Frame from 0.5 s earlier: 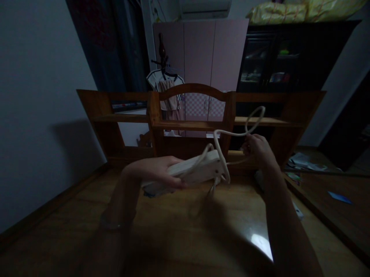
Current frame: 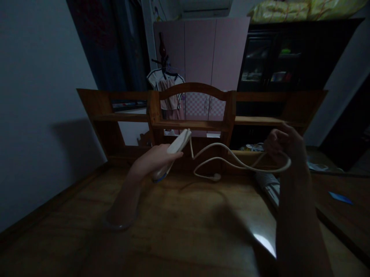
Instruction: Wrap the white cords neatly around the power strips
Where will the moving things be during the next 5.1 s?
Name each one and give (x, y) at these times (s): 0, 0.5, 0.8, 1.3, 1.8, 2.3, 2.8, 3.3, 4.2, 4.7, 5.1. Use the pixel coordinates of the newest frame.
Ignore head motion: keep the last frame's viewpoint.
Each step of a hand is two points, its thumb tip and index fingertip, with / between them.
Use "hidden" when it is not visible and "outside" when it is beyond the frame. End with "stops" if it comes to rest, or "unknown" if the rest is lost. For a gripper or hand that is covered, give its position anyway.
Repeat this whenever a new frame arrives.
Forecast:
white power strip with cord: (173, 154) (157, 128) (159, 124) (164, 122) (199, 177) (181, 167) (148, 124) (150, 125) (188, 178) (195, 176) (195, 167)
left hand: (181, 154)/(176, 155) (161, 124)/(168, 129) (166, 122)/(172, 126) (165, 120)/(183, 119) (182, 202)/(192, 198) (189, 172)/(186, 170) (160, 126)/(157, 124) (158, 121)/(164, 125) (183, 195)/(193, 184) (193, 193)/(199, 182) (189, 180)/(200, 169)
right hand: (283, 124)/(274, 139) (235, 155)/(228, 165) (215, 179)/(206, 175) (204, 161)/(199, 164) (228, 129)/(221, 144) (303, 114)/(279, 132) (250, 143)/(244, 146) (247, 174)/(236, 177) unknown

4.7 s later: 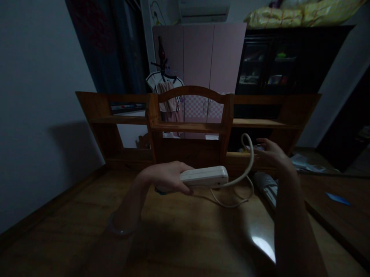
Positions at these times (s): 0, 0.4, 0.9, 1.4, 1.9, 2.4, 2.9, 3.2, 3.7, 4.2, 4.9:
white power strip with cord: (194, 178) (193, 170) (187, 163) (194, 168) (182, 150) (197, 174) (198, 187) (203, 181) (204, 178) (201, 181) (197, 182)
left hand: (191, 195)/(198, 185) (187, 182)/(198, 171) (194, 174)/(195, 166) (201, 170)/(202, 172) (183, 139)/(191, 150) (197, 174)/(206, 178) (196, 201)/(217, 184) (203, 196)/(217, 185) (208, 186)/(219, 174) (208, 189)/(218, 176) (209, 190)/(215, 180)
right hand: (252, 147)/(257, 140) (225, 144)/(223, 151) (230, 158)/(232, 159) (234, 147)/(235, 145) (275, 153)/(277, 153) (248, 149)/(251, 147) (237, 148)/(238, 148) (237, 145)/(240, 143) (237, 143)/(240, 142) (237, 144)/(240, 143) (231, 145)/(234, 144)

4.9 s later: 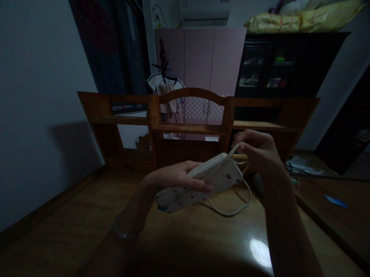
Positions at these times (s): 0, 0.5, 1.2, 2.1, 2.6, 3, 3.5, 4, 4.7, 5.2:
white power strip with cord: (199, 183) (200, 185) (200, 164) (184, 160) (203, 181) (227, 214) (202, 156) (183, 149) (201, 165) (201, 167)
left hand: (211, 191)/(216, 182) (213, 196)/(218, 185) (208, 161)/(213, 157) (199, 158)/(195, 149) (211, 194)/(216, 179) (230, 247)/(249, 215) (213, 154)/(206, 135) (192, 138)/(190, 132) (216, 157)/(212, 136) (222, 161)/(218, 140)

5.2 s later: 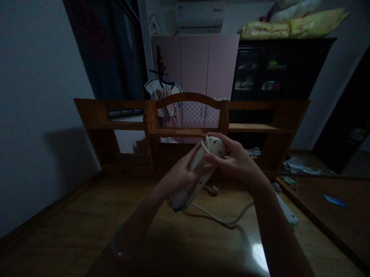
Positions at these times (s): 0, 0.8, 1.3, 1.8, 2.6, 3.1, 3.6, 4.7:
white power strip with cord: (195, 172) (186, 160) (181, 159) (191, 168) (211, 183) (211, 171) (206, 160) (181, 161)
left hand: (216, 165)/(212, 144) (195, 146)/(192, 139) (193, 152)/(183, 138) (202, 178)/(199, 152) (218, 197)/(218, 175) (223, 189)/(217, 165) (220, 175)/(206, 139) (190, 148)/(186, 146)
right hand: (206, 157)/(204, 139) (207, 146)/(207, 154) (209, 156)/(209, 160) (212, 160)/(207, 159) (227, 167)/(224, 164) (224, 147)/(216, 147) (212, 152)/(211, 156) (210, 156)/(214, 160)

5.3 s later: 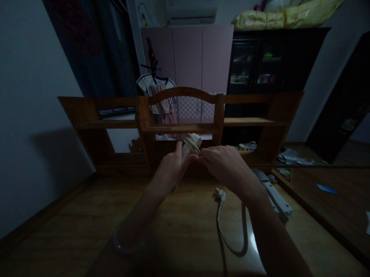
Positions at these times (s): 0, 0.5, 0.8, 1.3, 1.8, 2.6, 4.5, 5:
white power strip with cord: (185, 156) (188, 162) (178, 156) (187, 164) (199, 184) (199, 173) (180, 166) (182, 169)
left hand: (196, 156)/(186, 145) (198, 171)/(192, 158) (190, 166)/(182, 151) (196, 174)/(193, 157) (211, 198)/(213, 172) (210, 194)/(208, 154) unknown
right hand: (201, 158)/(205, 163) (197, 169)/(203, 166) (207, 161)/(211, 163) (205, 153)/(203, 149) (215, 166)/(212, 157) (206, 154)/(207, 159) (199, 151)/(201, 154) (200, 154)/(200, 156)

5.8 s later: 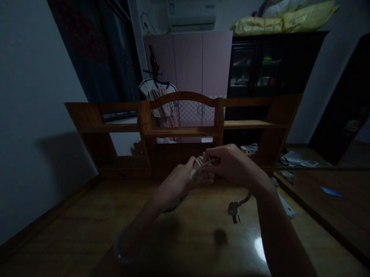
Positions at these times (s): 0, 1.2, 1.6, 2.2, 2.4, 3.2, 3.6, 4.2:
white power strip with cord: (190, 178) (222, 199) (198, 166) (190, 156) (185, 151) (176, 160) (176, 159) (173, 156)
left hand: (209, 180)/(202, 169) (218, 187)/(222, 184) (194, 168)/(193, 148) (193, 165)/(187, 144) (196, 162)/(183, 141) (179, 144)/(187, 155) (179, 145)/(187, 155) (182, 146)/(180, 147)
right hand: (204, 169)/(207, 167) (225, 162)/(228, 163) (203, 148)/(199, 155) (200, 155)/(207, 161) (199, 150)/(205, 160) (202, 152)/(204, 157) (202, 154)/(202, 160) (205, 154)/(202, 156)

